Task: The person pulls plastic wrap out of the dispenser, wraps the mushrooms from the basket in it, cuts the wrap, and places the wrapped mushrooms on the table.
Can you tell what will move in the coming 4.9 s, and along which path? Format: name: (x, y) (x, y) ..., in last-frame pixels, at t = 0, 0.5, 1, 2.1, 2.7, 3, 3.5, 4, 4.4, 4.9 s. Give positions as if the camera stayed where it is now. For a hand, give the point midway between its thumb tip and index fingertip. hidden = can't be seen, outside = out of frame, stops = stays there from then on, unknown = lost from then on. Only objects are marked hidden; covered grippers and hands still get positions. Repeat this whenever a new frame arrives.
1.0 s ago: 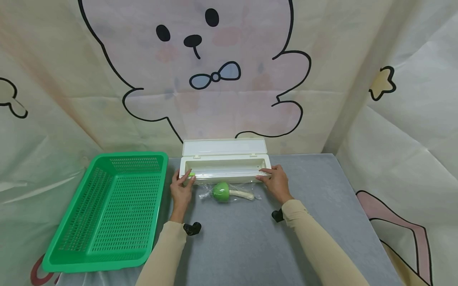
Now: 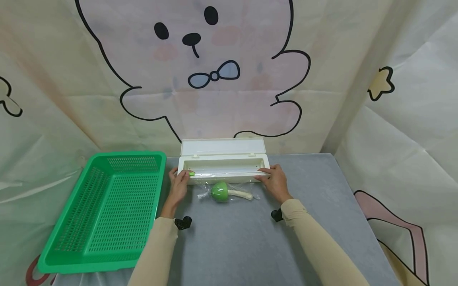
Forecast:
small green cutter slider: (192, 173) (193, 174) (196, 174) (207, 173) stops
left hand: (192, 175) (192, 175) (194, 175) (201, 178) (198, 176) (197, 176) (194, 174) (190, 172) stops
right hand: (260, 175) (260, 175) (261, 175) (261, 174) (261, 174) (261, 174) (260, 174) (254, 168) (217, 173) (207, 174)

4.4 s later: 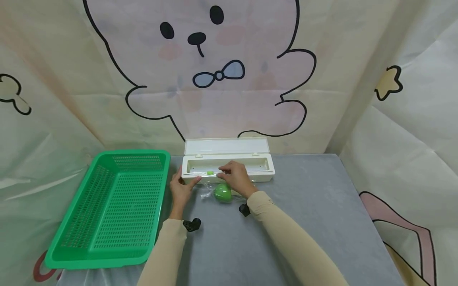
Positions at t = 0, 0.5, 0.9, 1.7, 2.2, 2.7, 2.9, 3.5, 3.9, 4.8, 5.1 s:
small green cutter slider: (210, 172) (210, 174) (212, 173) (222, 173) (225, 173) (231, 173) (233, 173) (250, 172) (254, 172) (263, 171) (263, 171)
right hand: (221, 173) (211, 173) (213, 173) (223, 174) (227, 174) (233, 173) (236, 173) (253, 173) (256, 173) (266, 173) (268, 169)

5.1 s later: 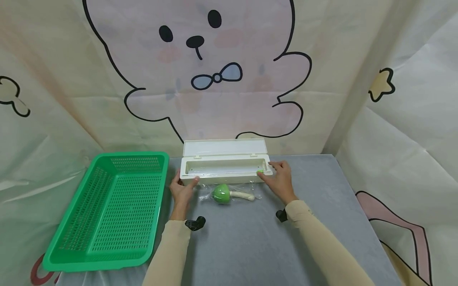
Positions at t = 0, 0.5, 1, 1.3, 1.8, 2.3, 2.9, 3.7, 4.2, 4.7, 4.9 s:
small green cutter slider: (260, 172) (264, 172) (270, 172) stops
left hand: (190, 174) (190, 174) (189, 175) (188, 180) (210, 188) (214, 190) (220, 187) (218, 189) (212, 189) (216, 190) (216, 190)
right hand: (266, 170) (268, 172) (271, 173) (262, 185) (250, 198) (254, 197) (252, 195) (256, 192) (261, 191) (254, 191) (254, 190)

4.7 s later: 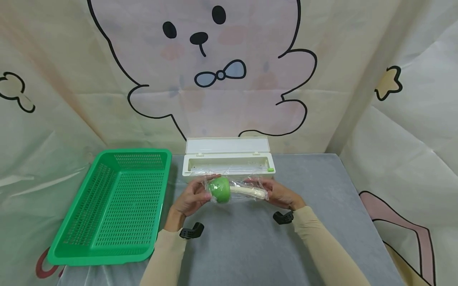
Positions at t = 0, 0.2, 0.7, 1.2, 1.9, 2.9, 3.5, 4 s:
left hand: (218, 188) (219, 188) (223, 182) (222, 173) (229, 176) (228, 179) (225, 183) (222, 184)
right hand: (257, 189) (257, 188) (257, 186) (254, 180) (247, 181) (238, 190) (236, 192) (232, 194)

